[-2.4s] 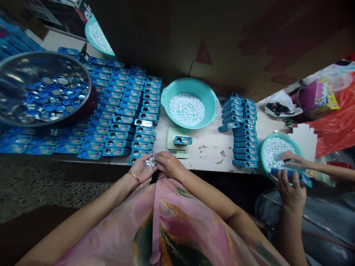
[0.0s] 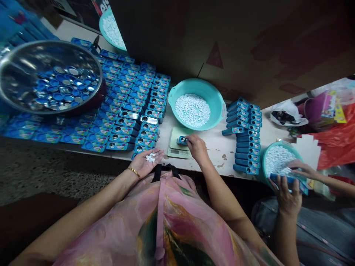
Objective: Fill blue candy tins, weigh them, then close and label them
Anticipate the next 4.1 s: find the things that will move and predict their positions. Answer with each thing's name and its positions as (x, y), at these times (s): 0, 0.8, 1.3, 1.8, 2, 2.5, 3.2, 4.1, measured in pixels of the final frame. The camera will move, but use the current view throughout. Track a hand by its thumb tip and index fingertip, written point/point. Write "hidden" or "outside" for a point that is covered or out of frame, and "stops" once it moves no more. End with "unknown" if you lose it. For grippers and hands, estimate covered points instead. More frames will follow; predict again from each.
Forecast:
handful of white candies: (151, 157) (149, 158) (150, 158) (151, 157) (150, 157) (158, 150) (167, 142) (157, 138)
right hand: (188, 141)/(184, 139) (200, 138)/(195, 136) (201, 133)/(195, 131) (211, 121)/(210, 112) (199, 136)/(199, 128) (189, 145)/(190, 138) (187, 150)/(188, 140) (209, 148)/(208, 143)

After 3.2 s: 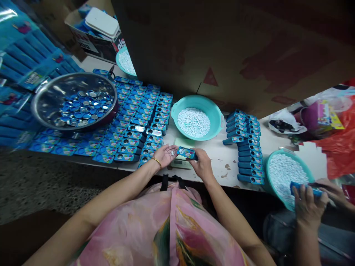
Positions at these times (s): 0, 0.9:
handful of white candies: (171, 152) (161, 149)
left hand: (169, 145)/(174, 145) (161, 148)/(164, 141)
right hand: (190, 158)/(190, 149) (210, 157)/(210, 152)

